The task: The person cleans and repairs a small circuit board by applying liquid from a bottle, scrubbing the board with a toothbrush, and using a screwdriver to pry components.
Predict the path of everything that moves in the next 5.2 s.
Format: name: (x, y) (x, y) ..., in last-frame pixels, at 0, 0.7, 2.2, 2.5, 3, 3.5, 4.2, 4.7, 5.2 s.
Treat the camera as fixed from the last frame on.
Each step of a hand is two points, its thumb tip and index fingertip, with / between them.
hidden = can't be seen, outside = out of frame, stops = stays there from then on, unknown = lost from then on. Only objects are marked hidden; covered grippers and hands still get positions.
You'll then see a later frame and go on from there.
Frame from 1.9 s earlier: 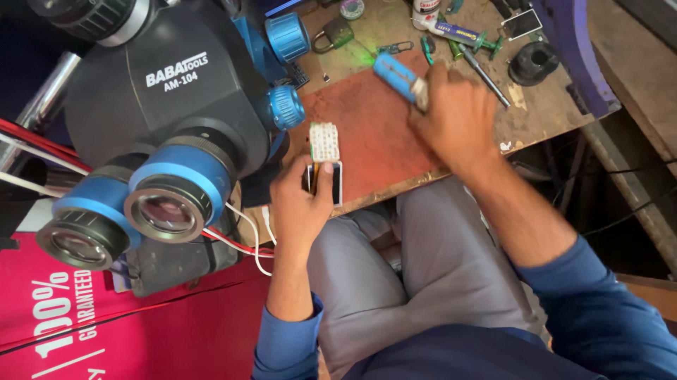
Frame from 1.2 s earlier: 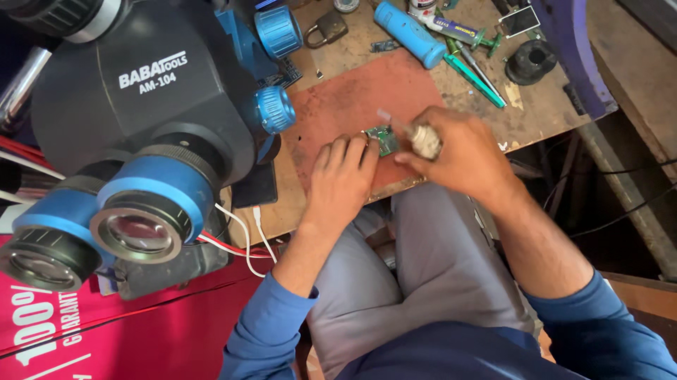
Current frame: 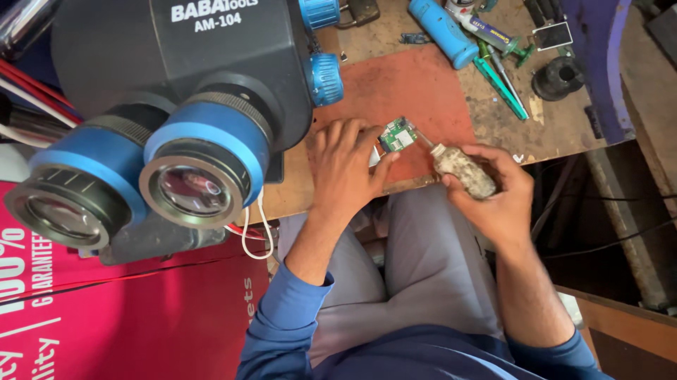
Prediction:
grimy needle-tip liquid bottle: (463, 172) (474, 164) (455, 166) (455, 161) (465, 162) (462, 183) (445, 170) (453, 178) (466, 190)
left hand: (395, 155)/(381, 127) (390, 155)/(372, 110) stops
right hand: (446, 178)/(464, 149) (457, 169)/(483, 147) (439, 172)/(463, 148) (437, 168)/(462, 143) (447, 167)/(474, 142) (449, 189)/(471, 163) (425, 170)/(449, 145) (436, 181)/(459, 158) (449, 192)/(475, 169)

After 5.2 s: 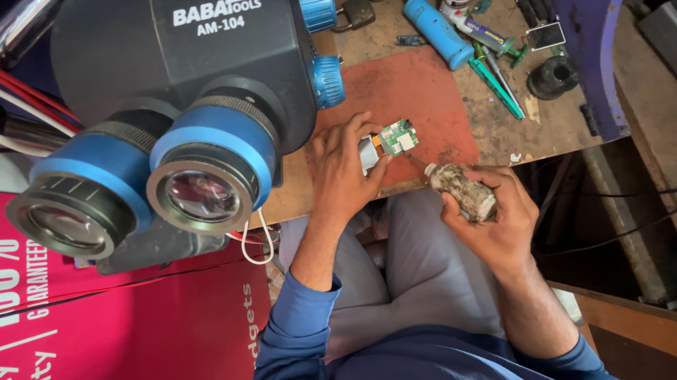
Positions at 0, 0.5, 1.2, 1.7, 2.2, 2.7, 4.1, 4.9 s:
grimy needle-tip liquid bottle: (462, 191) (459, 170) (487, 159) (485, 175) (476, 118) (378, 13) (375, 31) (375, 31)
blue cylindrical flashlight: (438, 33) (438, 33) (438, 33) (438, 33) (438, 33) (438, 33) (485, 37) (454, 47)
green toothbrush: (495, 88) (495, 88) (495, 88) (495, 88) (495, 88) (495, 88) (495, 88) (492, 63)
right hand: (446, 194)/(471, 171) (443, 172)/(470, 151) (470, 161)/(497, 145) (468, 178)/(495, 162) (463, 128)/(504, 118) (362, 25)/outside (523, 30)/(525, 40) (501, 82)/(513, 67)

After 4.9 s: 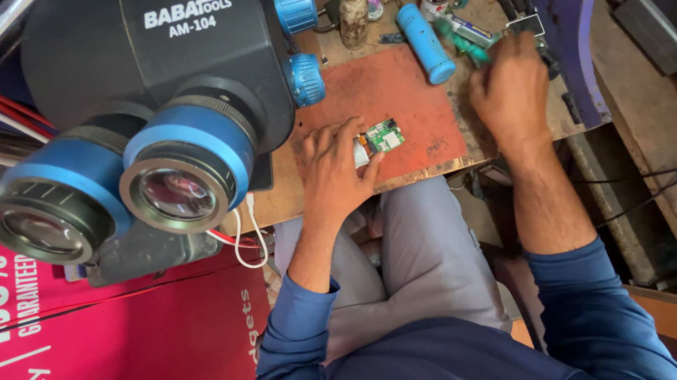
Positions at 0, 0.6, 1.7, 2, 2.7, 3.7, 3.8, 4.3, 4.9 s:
small phone circuit board with attached screen: (377, 140) (377, 138) (380, 137) (370, 148) (370, 148) (370, 148) (370, 148) (386, 138) (389, 135)
green toothbrush: (472, 50) (468, 51) (403, 137) (405, 139) (408, 144) (416, 143) (416, 142) (437, 133) (433, 146)
black and blue stereo microscope: (166, 77) (166, 77) (166, 77) (166, 77) (183, 71) (127, 80) (124, 78) (161, 89) (161, 89)
left hand: (380, 155)/(360, 119) (381, 153)/(364, 120) (384, 150)/(376, 138) (350, 137)/(344, 117) (317, 117)/(252, 116) (264, 105)/(183, 97) (262, 104)/(177, 97) (380, 156)/(372, 137) (397, 150)/(389, 137)
right hand: (484, 68)/(496, 53) (458, 66)/(477, 38) (424, 171)/(401, 128) (419, 169)/(401, 129) (421, 173)/(402, 134) (425, 173)/(403, 131) (425, 173)/(403, 132) (445, 166)/(425, 124) (445, 188)/(428, 141)

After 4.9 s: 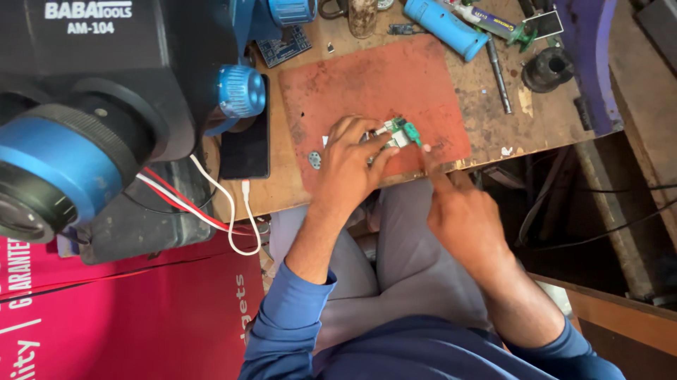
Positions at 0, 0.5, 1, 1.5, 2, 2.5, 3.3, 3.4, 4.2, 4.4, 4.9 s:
small phone circuit board with attached screen: (387, 135) (395, 131) (395, 131) (415, 131) (410, 132) (410, 135) (409, 133) (410, 132) (413, 132) stops
green toothbrush: (426, 154) (483, 125) (469, 131) (441, 152) (436, 149) (433, 154) (428, 168) (421, 154) (428, 185) (424, 172) (426, 153)
left hand: (395, 151)/(388, 136) (325, 152)/(302, 140) (348, 167)/(321, 148) (416, 154)/(403, 134) (414, 156)/(403, 137) (415, 154)/(404, 136) (409, 156)/(382, 112) (409, 156)/(385, 109) (398, 158)/(391, 117) (399, 158)/(391, 117) (411, 158)/(398, 116)
right hand: (439, 194)/(427, 144) (471, 149)/(493, 106) (473, 163)/(476, 122) (451, 198)/(446, 150) (446, 197)/(442, 145) (443, 199)/(433, 146) (440, 205)/(426, 155) (441, 206)/(427, 155) (441, 223)/(428, 171) (440, 216)/(430, 165) (440, 205)/(430, 148)

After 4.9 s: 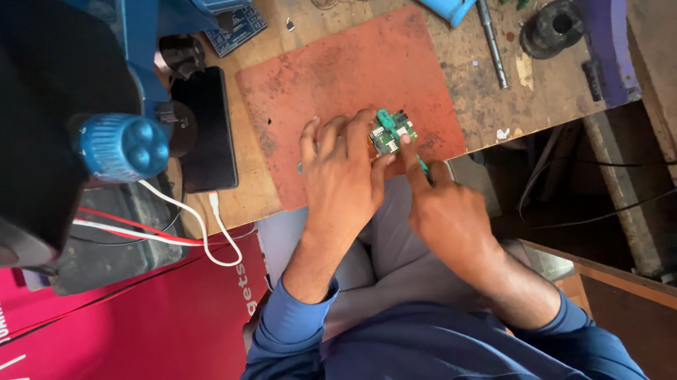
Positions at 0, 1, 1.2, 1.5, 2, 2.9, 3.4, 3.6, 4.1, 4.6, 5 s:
green toothbrush: (408, 146) (413, 142) (417, 146) (413, 142) (423, 133) (440, 118) (422, 93) (423, 90) (434, 84) (421, 151) (425, 164)
left hand: (390, 156)/(369, 110) (388, 153)/(384, 133) (386, 154)/(382, 134) (384, 156)/(379, 134) (384, 153)/(379, 134) (387, 156)/(376, 128) (389, 153)/(381, 124) (388, 153)/(380, 123) (387, 158)/(374, 121) (387, 162)/(370, 126) (387, 159)/(368, 121)
right hand: (427, 203)/(412, 141) (429, 200)/(418, 139) (427, 190)/(416, 133) (428, 187)/(414, 132) (445, 177)/(428, 126) (440, 145)/(448, 107) (417, 125)/(411, 110) (415, 122)/(411, 117) (420, 116)/(420, 107) (436, 198)/(423, 144) (440, 211)/(429, 153)

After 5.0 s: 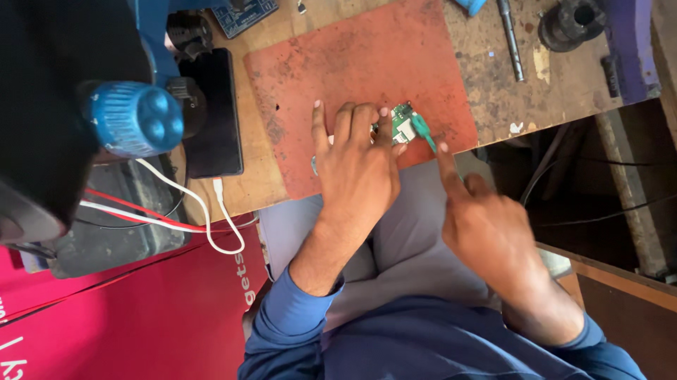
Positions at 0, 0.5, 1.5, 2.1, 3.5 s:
small phone circuit board with attached screen: (399, 125) (403, 128) (384, 97) (361, 102) (358, 104)
green toothbrush: (438, 153) (477, 140) (422, 120) (402, 106) hidden
left hand: (401, 146)/(383, 107) (406, 154)/(388, 113) (373, 83)/(368, 96) (359, 96)/(336, 86) (361, 134)/(334, 71)
right hand: (451, 201)/(443, 142) (496, 194)/(491, 145) (394, 156)/(408, 132) (397, 137)/(401, 122) unknown

